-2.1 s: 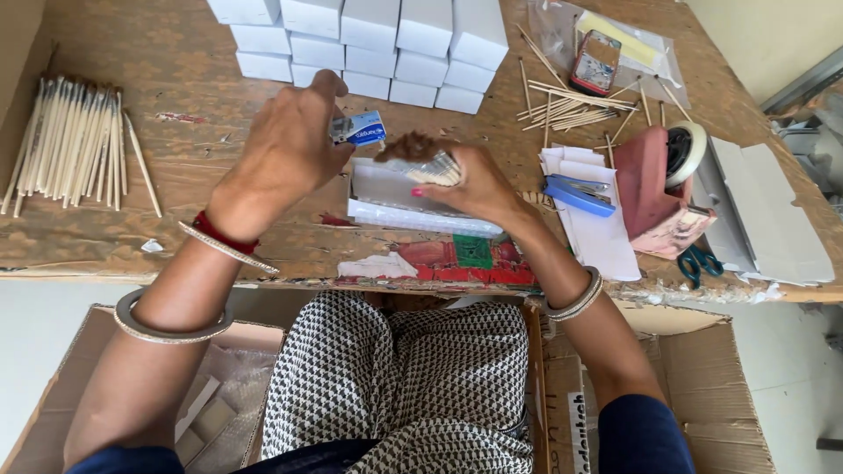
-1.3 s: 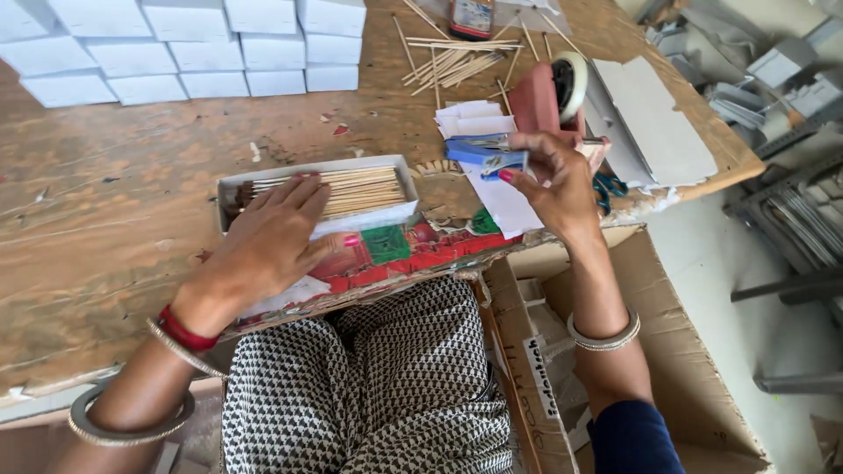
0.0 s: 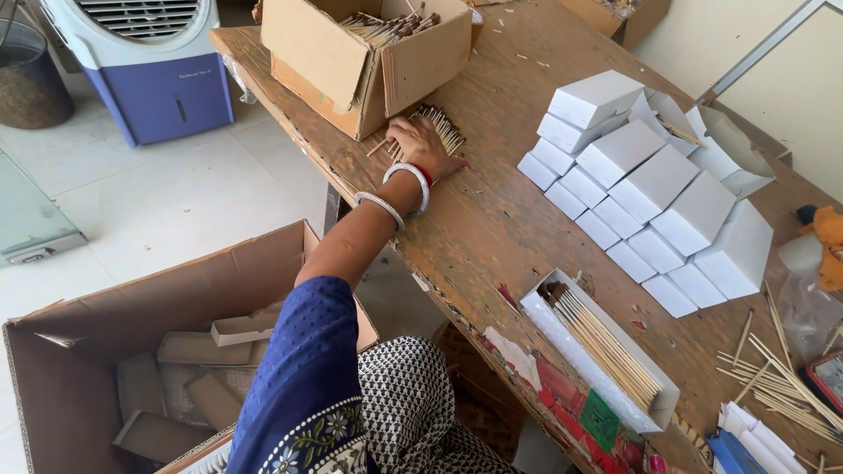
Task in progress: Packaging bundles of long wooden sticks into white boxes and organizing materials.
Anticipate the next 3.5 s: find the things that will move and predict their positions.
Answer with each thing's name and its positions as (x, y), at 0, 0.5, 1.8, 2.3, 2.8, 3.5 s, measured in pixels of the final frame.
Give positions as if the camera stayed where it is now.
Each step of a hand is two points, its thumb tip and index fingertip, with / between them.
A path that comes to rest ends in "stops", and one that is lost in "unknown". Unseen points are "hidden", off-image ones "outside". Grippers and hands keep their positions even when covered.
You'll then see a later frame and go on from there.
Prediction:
bundle of wooden brushes: (428, 133) (451, 150) (501, 79) (415, 17) outside outside
left hand: (465, 161)/(413, 123) (458, 167)/(451, 143) (478, 110)/(481, 87) (396, 41)/(382, 25) (391, 14)/outside outside

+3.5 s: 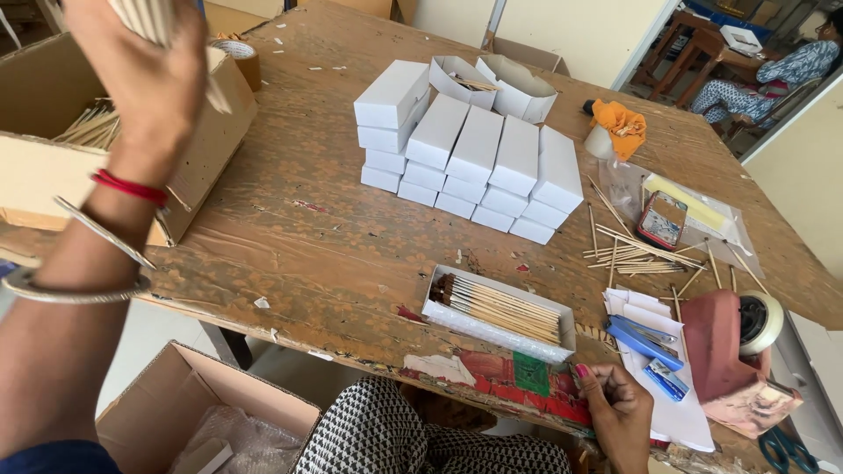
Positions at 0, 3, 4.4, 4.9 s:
bundle of wooden brushes: (145, 16) (561, 419) outside outside
left hand: (190, 26)/(164, 18) outside outside outside
right hand: (583, 373)/(581, 372) (531, 425)/(536, 406) outside outside

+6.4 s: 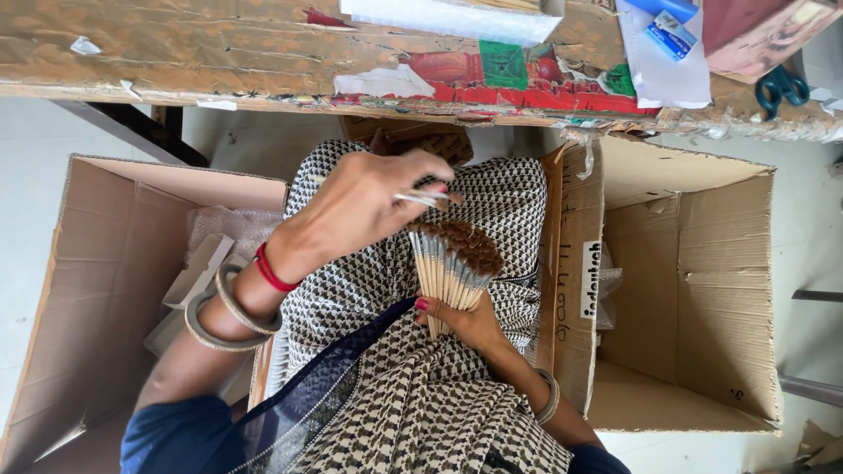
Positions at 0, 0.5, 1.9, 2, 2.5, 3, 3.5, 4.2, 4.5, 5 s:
bundle of wooden brushes: (450, 273) (477, 262) (459, 274) (459, 274) (474, 263) (477, 263) (477, 261) (482, 262) stops
sorted bundle of wooden brushes: (411, 198) (417, 246) (419, 229) (415, 218) (419, 254) (415, 245) (413, 242) (399, 254) stops
left hand: (427, 200)/(429, 175) (443, 242)/(443, 245) (433, 238)/(427, 214) (429, 225)/(420, 203) (444, 247)/(451, 254) (441, 240)/(447, 243) (421, 227)/(433, 242) (426, 221)/(432, 228) (415, 222)/(425, 232) (417, 220)/(427, 231)
right hand: (421, 304)/(422, 293) (443, 291)/(441, 276) (423, 305)/(423, 296) (424, 304)/(424, 297) (443, 291)/(440, 279) (444, 287)/(442, 274) (445, 284)/(441, 271) (450, 284)/(450, 269) (448, 287)/(447, 273) (450, 286)/(447, 277)

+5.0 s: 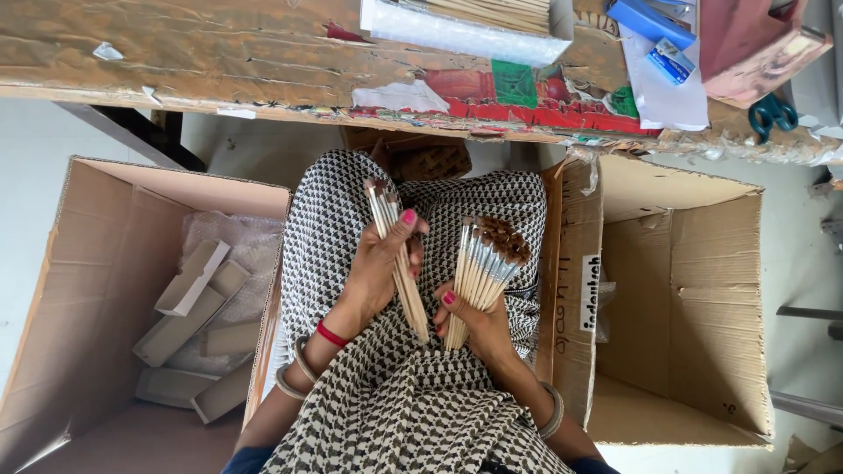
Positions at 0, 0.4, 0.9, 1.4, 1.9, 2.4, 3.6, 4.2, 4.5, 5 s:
sorted bundle of wooden brushes: (399, 261) (404, 265) (407, 264) (408, 261) (407, 261) (413, 262) (416, 270) (416, 269) (408, 269) (416, 271)
left hand: (419, 226)/(428, 237) (421, 234)/(427, 246) (437, 243)/(426, 224) (434, 234)/(434, 227) (432, 234)/(429, 226) (439, 236)/(439, 223) (440, 243)/(440, 233) (447, 248)/(445, 225) (435, 235)/(433, 225) (452, 244)/(446, 232)

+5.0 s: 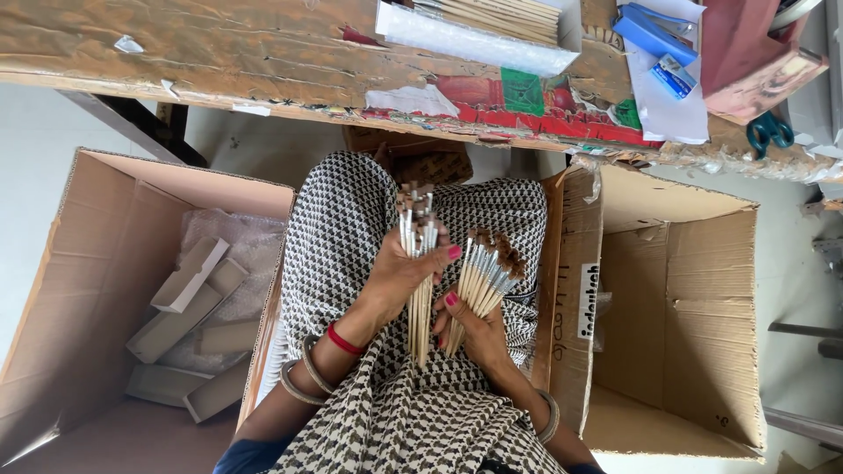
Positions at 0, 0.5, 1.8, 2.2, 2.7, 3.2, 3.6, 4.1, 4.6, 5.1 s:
bundle of wooden brushes: (482, 283) (491, 293) (476, 280) (478, 280) (481, 281) (480, 285) (483, 286) (484, 286) (472, 287) (454, 197)
sorted bundle of wooden brushes: (419, 274) (401, 284) (410, 268) (401, 266) (403, 268) (421, 274) (420, 277) (421, 278) (422, 277) (391, 295)
left hand: (455, 248)/(450, 236) (429, 264)/(421, 248) (438, 249)/(433, 226) (432, 248)/(423, 236) (426, 249)/(399, 231) (454, 265)/(443, 248) (444, 256)/(436, 233) (450, 261)/(444, 242) (459, 266)/(455, 242) (419, 303)/(408, 275)
right hand: (452, 298)/(443, 295) (456, 309)/(446, 297) (452, 299)/(439, 295) (456, 297)/(442, 298) (457, 295)/(441, 302) (458, 299)/(437, 297) (458, 298)/(442, 307) (460, 299)/(441, 306) (451, 302)/(438, 329) (426, 229)/(414, 227)

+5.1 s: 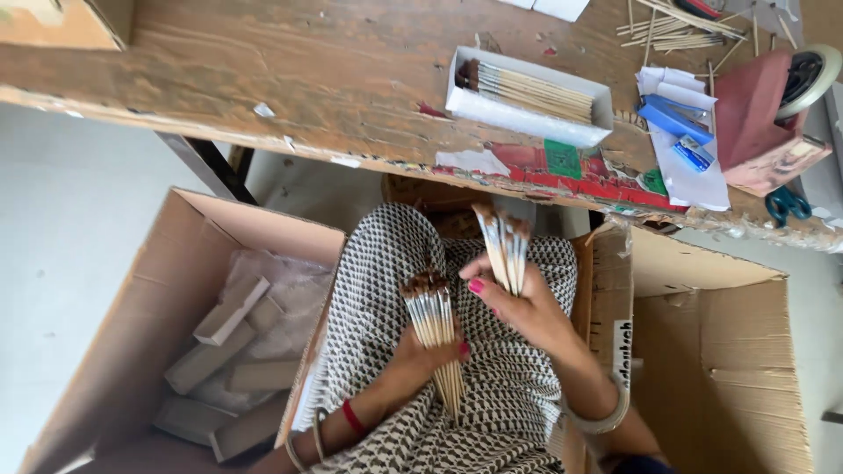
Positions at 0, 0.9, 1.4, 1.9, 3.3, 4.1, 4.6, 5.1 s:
bundle of wooden brushes: (506, 253) (404, 27) stops
sorted bundle of wooden brushes: (437, 340) (247, 36) (282, 89) (305, 125) (628, 261) (563, 79) (548, 99) (568, 97)
white paper slip: hidden hidden (765, 153) (694, 190) (519, 68) (571, 114) hidden hidden
left hand: (465, 348)/(453, 322) (303, 20)/(295, 38) unknown
right hand: (477, 279)/(465, 277) (542, 240)/(525, 254) (728, 394)/(712, 389) (700, 177)/(699, 174) (590, 83)/(576, 83) (594, 130)/(584, 121) (531, 149)/(570, 78) (604, 186)/(585, 165)

